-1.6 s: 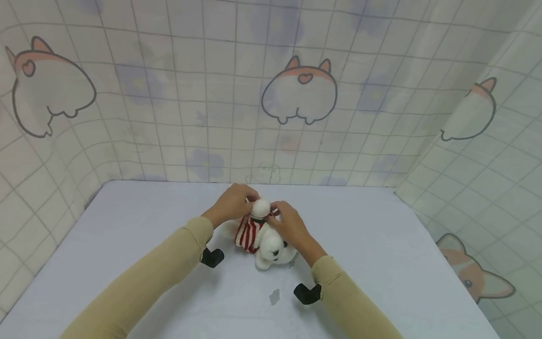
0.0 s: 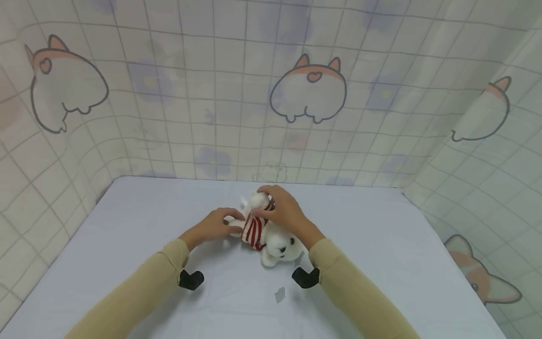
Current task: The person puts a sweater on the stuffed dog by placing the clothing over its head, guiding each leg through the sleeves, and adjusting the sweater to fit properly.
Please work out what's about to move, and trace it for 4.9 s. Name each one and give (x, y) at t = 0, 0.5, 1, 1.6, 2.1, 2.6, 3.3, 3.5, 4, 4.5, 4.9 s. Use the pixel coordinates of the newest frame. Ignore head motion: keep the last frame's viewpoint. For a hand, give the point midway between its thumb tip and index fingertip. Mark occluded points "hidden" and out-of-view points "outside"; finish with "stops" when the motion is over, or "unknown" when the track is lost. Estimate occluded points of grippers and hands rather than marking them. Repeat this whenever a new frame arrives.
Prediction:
white stuffed dog: (267, 234) (265, 229) (263, 228) (267, 230) (263, 230) (252, 230) stops
red and white striped sweater: (254, 230) (254, 219) (261, 213) (271, 216) (272, 222) (262, 226) stops
left hand: (244, 223) (243, 209) (257, 191) (261, 191) (257, 197) (254, 200) (247, 207) (246, 202) (243, 200) (249, 210) (250, 202)
right hand: (256, 200) (268, 193) (283, 201) (293, 211) (287, 230) (275, 238) (275, 216) (277, 223) (277, 222) (279, 217) (280, 216)

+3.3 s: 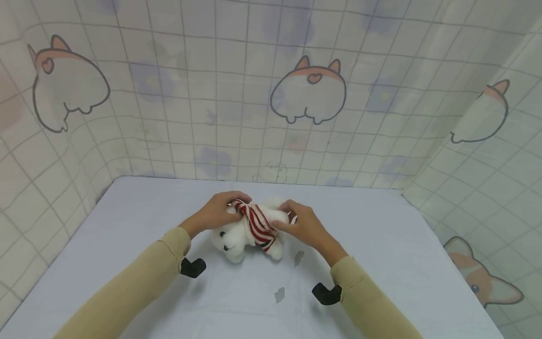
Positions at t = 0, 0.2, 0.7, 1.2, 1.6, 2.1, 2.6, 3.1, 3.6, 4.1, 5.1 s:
left hand: (247, 208) (246, 202) (243, 201) (248, 210) (250, 202) (249, 210) (260, 215) (266, 213) (265, 212) (264, 211) (263, 201)

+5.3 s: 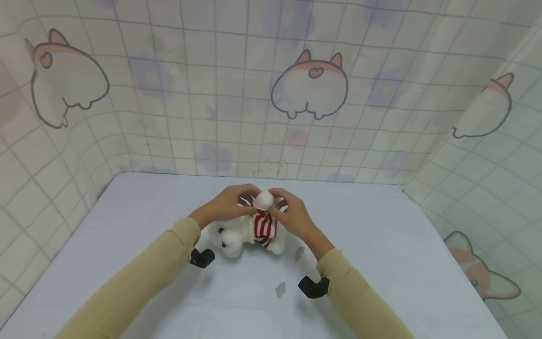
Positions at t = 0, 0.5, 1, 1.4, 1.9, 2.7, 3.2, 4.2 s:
right hand: (268, 199) (268, 203) (265, 202) (267, 196) (267, 195) (263, 210) (269, 205) (268, 201)

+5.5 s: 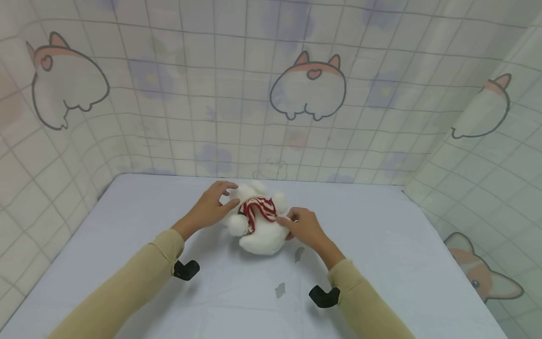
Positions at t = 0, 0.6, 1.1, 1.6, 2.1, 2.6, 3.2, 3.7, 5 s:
white stuffed dog: (260, 220) (257, 223) (263, 223) (277, 217) (279, 217) (279, 214) (285, 198) (272, 198) (273, 206)
red and white striped sweater: (257, 210) (256, 213) (265, 213) (260, 211) (287, 214) (281, 208) (281, 200) (271, 204) (269, 215)
left hand: (239, 193) (255, 211) (265, 230) (267, 208) (278, 205) (267, 199) (262, 194) (259, 206) (259, 225)
right hand: (280, 222) (270, 207) (279, 208) (276, 200) (295, 203) (289, 206) (288, 196) (277, 202) (278, 222)

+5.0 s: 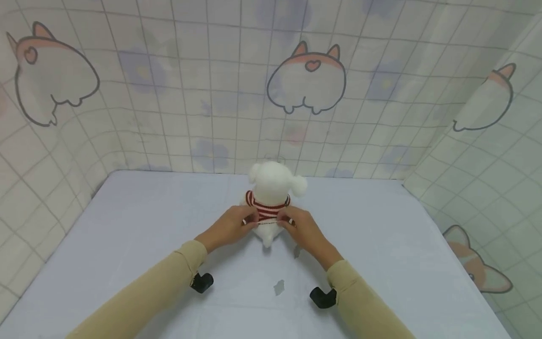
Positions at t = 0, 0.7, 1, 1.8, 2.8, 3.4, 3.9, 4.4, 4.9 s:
white stuffed dog: (271, 202) (272, 208) (270, 195) (272, 198) (269, 192) (270, 191) (270, 189) (271, 188) (266, 194)
red and white striped sweater: (268, 212) (269, 225) (267, 208) (269, 209) (266, 203) (267, 203) (271, 202) (267, 201) (251, 198)
left hand: (258, 222) (258, 237) (259, 222) (256, 211) (260, 194) (258, 195) (269, 200) (257, 198) (237, 190)
right hand: (276, 219) (278, 236) (278, 221) (284, 216) (274, 192) (281, 194) (283, 192) (283, 194) (276, 212)

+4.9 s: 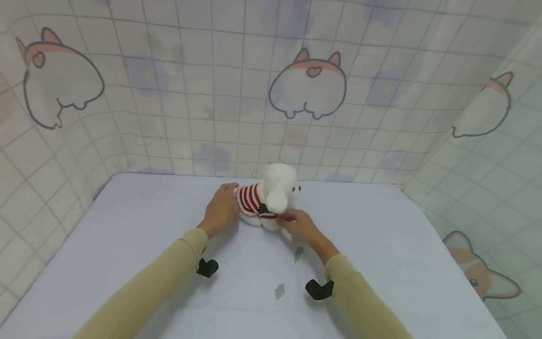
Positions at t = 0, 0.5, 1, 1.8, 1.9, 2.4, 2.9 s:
red and white striped sweater: (252, 202) (252, 201) (253, 200) (251, 214) (251, 216) (249, 214) (250, 208)
left hand: (238, 193) (243, 196) (262, 195) (247, 192) (250, 192) (256, 190) (256, 186)
right hand: (277, 215) (297, 191) (288, 198) (285, 183) (280, 184) (280, 191) (274, 197)

